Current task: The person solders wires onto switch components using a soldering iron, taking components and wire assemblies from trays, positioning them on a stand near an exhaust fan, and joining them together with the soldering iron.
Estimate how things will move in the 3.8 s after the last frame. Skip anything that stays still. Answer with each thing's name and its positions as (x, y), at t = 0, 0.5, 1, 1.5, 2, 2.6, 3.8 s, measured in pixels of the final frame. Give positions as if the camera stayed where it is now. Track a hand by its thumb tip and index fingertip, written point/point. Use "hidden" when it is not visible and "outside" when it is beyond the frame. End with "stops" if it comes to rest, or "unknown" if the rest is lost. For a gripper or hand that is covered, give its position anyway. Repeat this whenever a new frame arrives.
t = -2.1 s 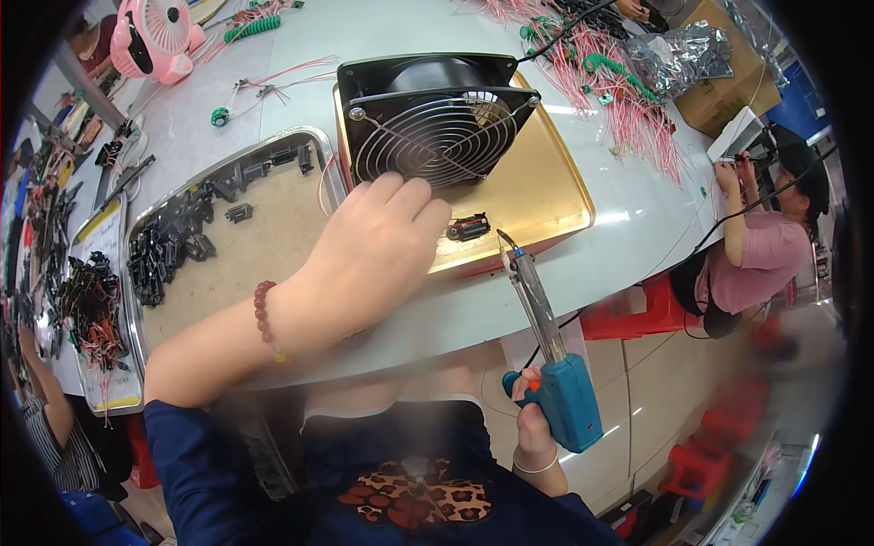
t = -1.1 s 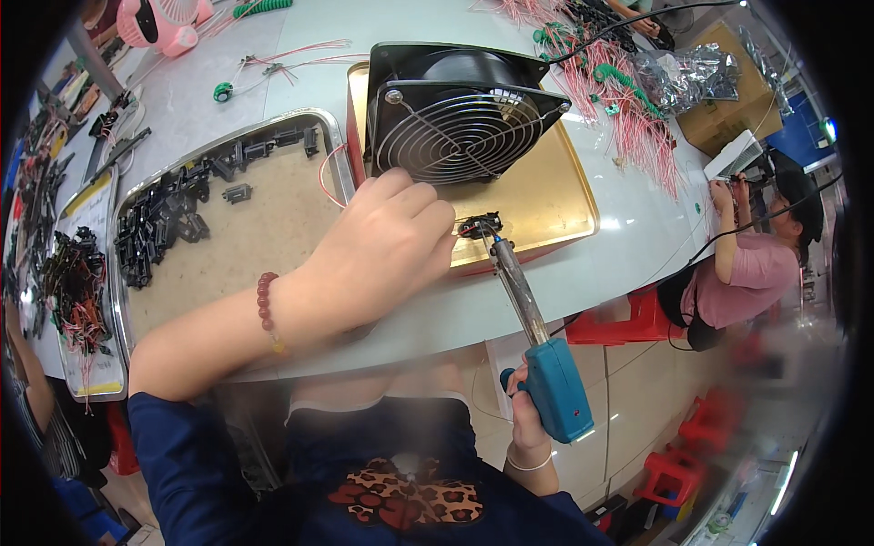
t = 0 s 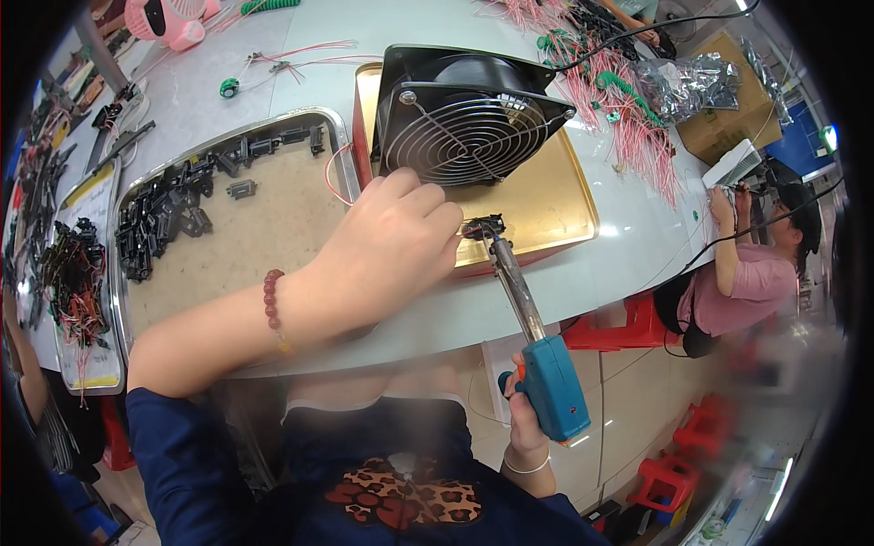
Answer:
teal soldering gun: (548, 369) (558, 374) (559, 377) (561, 382) (583, 359) (577, 364) (569, 382)
black switch component: (483, 227) (483, 227) (483, 227) (484, 228) (203, 325) hidden hidden
green circuit board with wires: (332, 173) (333, 172) (331, 173) (423, 234) (152, 281) (40, 273) hidden
black switch component: (242, 188) (242, 188) (242, 188) (242, 188) (242, 188) (242, 188) (428, 239)
left hand: (443, 239)/(434, 238) (442, 238)/(436, 237) (441, 238)/(434, 238) (414, 253)/(414, 222) (149, 287)/(135, 261) (38, 272)/(33, 266) (426, 250)/(429, 227)
right hand: (508, 392)/(514, 380) (520, 398)/(525, 369) (522, 397)/(529, 366) (524, 405)/(534, 364) (549, 388)/(563, 338) (542, 389)/(556, 339) (529, 407)/(546, 357)

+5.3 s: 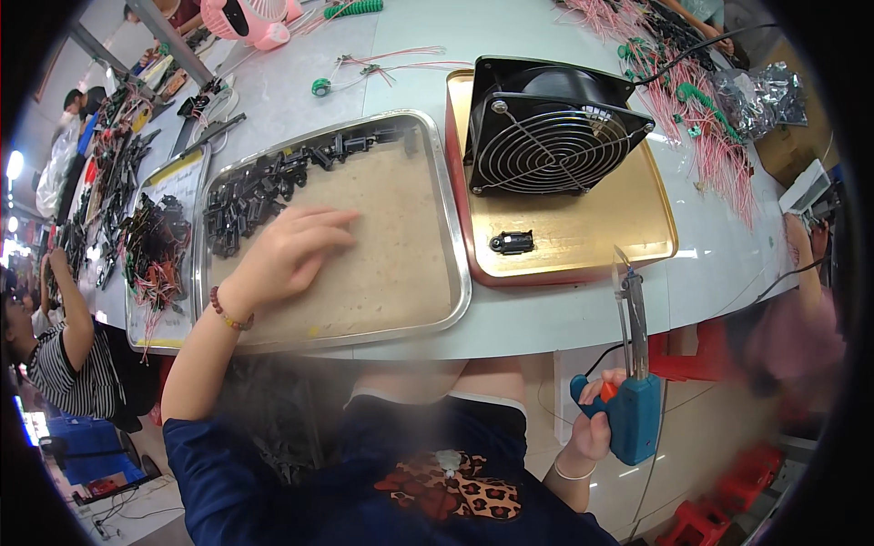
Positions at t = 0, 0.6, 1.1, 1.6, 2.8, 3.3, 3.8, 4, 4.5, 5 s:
black switch component: hidden (368, 244) (577, 236) (571, 232) stops
green circuit board with wires: (370, 70) (370, 70) (370, 70) (370, 70) (367, 71) (347, 238) (319, 245) (311, 253) (303, 248) (285, 267)
left hand: (324, 250)/(339, 239) (363, 256)/(362, 238) (557, 244)/(569, 233) (548, 249)/(559, 237) (328, 99)/(320, 87) (305, 277)/(300, 272) (333, 254)/(315, 237) (332, 255)/(306, 249) (313, 253)/(307, 261) (301, 252)/(285, 263)

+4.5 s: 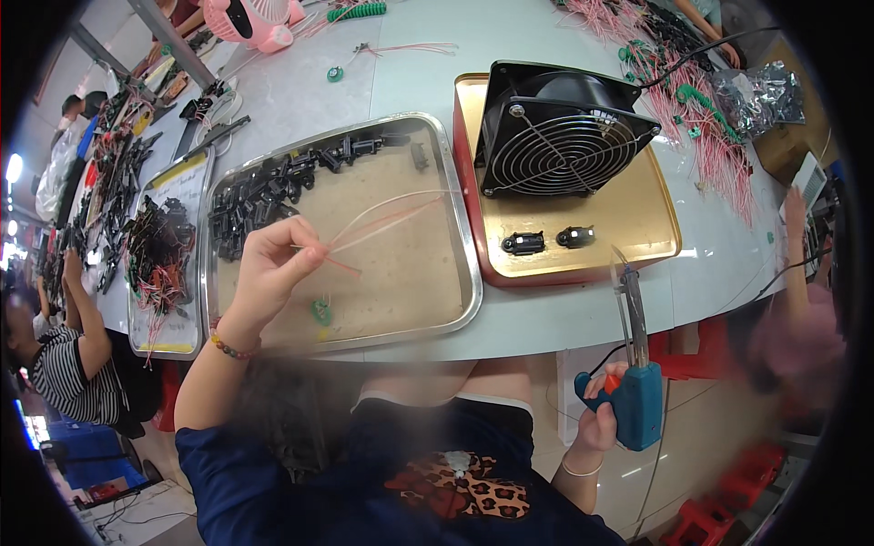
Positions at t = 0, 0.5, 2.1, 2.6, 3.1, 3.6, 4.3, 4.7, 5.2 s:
teal soldering gun: (638, 390) (639, 394) (626, 391) (626, 392) (618, 394) (618, 392) (609, 394) (594, 404) (594, 405)
green circuit board with wires: (311, 251) (296, 269) (409, 181) (444, 215) (436, 223) (437, 224) (448, 214) (461, 228) (464, 229)
left hand: (323, 256)/(316, 264) (315, 254)/(297, 265) (439, 203)/(444, 195) (449, 226)/(447, 219) (445, 236)/(453, 228) (445, 233)/(447, 225) (488, 219)/(472, 229) (496, 226)/(479, 237) (498, 226)/(481, 236)
right hand: (600, 409)/(624, 363) (600, 411)/(621, 365) (582, 411)/(608, 366) (587, 410)/(599, 367) (580, 412)/(589, 370) (581, 407)/(586, 371) (568, 409)/(581, 378) (547, 415)/(568, 386) (542, 416)/(555, 398)

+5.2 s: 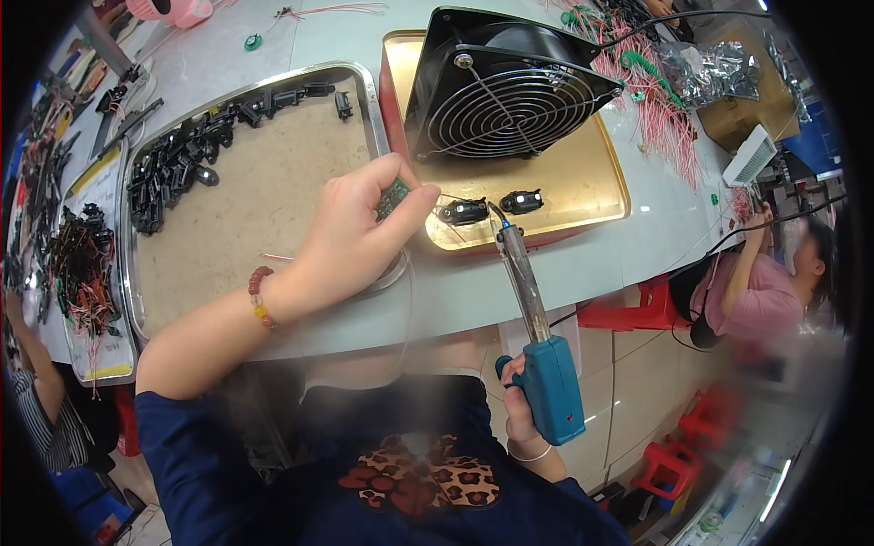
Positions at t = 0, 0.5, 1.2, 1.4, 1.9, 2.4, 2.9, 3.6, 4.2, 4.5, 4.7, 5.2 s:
teal soldering gun: (549, 373) (548, 371) (549, 367) (560, 374) (559, 363) (573, 339) (551, 354) (549, 351) (550, 328) (572, 355) (547, 368) (540, 384)
green circuit board with wires: (392, 199) (395, 200) (393, 200) (396, 201) (385, 196) (426, 193) hidden hidden hidden hidden (386, 205) (391, 205)
left hand: (431, 194)/(412, 206) (432, 198)/(413, 208) (432, 197)/(412, 207) (432, 200)/(413, 209) (430, 195)/(410, 200) (457, 197)/(436, 200) (461, 195)/(447, 198) (459, 203)/(448, 206) (455, 204)/(445, 202) (474, 211)/(462, 202) (423, 210)/(416, 208) (426, 211)/(414, 215)
right hand: (495, 389)/(507, 369) (494, 388)/(502, 370) (498, 390)/(508, 367) (512, 392)/(518, 365) (516, 390)/(518, 356) (545, 368)/(548, 322) (557, 379)/(556, 325) (556, 378)/(559, 323) (550, 361)/(559, 316) (547, 368)/(551, 323) (497, 391)/(510, 344) (484, 403)/(493, 389)

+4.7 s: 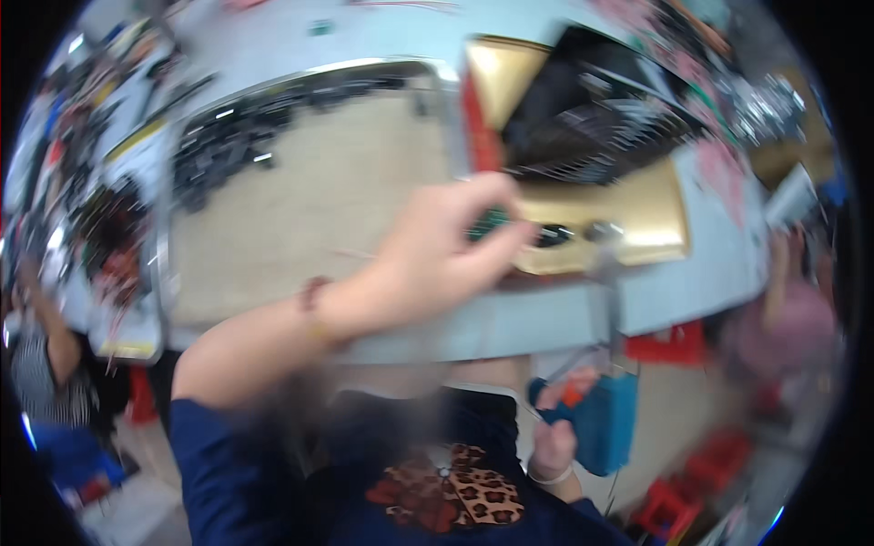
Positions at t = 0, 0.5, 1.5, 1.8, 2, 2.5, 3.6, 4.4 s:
teal soldering gun: (605, 407) (596, 422) (599, 423) (602, 420) (601, 420) (603, 424) (606, 424) (613, 424)
green circuit board with wires: (489, 222) (497, 224) (497, 219) (501, 223) (502, 224) (503, 222) (503, 223) (506, 200)
left hand: (529, 234)/(519, 230) (534, 236)/(518, 239) (534, 230)/(514, 230) (539, 235)/(517, 233) (538, 236)/(516, 233) (541, 234)/(518, 231) (539, 236)/(516, 232) (524, 220)/(527, 194)
right hand: (556, 425)/(572, 378) (541, 435)/(549, 421) (540, 437)/(549, 403) (546, 434)/(555, 405) (548, 434)/(556, 405) (545, 437)/(558, 399) (546, 437)/(569, 397) (555, 437)/(580, 394)

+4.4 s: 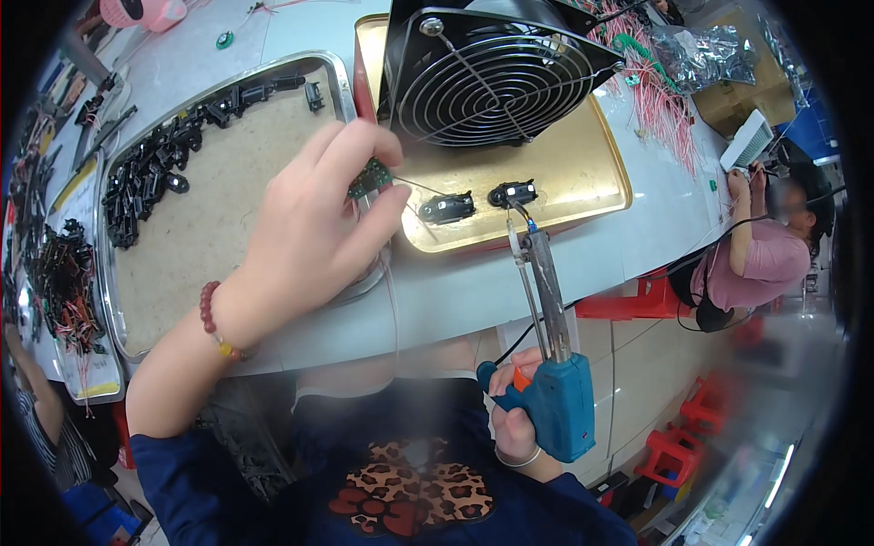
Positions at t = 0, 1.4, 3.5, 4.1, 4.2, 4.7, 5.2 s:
teal soldering gun: (560, 388) (536, 384) (549, 381) (554, 379) (556, 378) (592, 365) (590, 348)
black switch component: (448, 207) (448, 207) (448, 207) (444, 208) (446, 209) (280, 299) hidden
green circuit board with wires: (370, 177) (365, 208) (366, 217) (372, 174) (369, 190) (191, 248) hidden
left hand: (394, 193)/(391, 166) (390, 201)/(381, 197) (391, 206)/(385, 199) (380, 191)/(363, 162) (376, 212)/(363, 192) (203, 276)/(165, 242) unknown
right hand: (499, 410)/(517, 361) (486, 401)/(501, 367) (499, 403)/(500, 382) (510, 400)/(509, 377) (514, 397)/(513, 374) (553, 393)/(559, 334) (552, 378)/(559, 323)

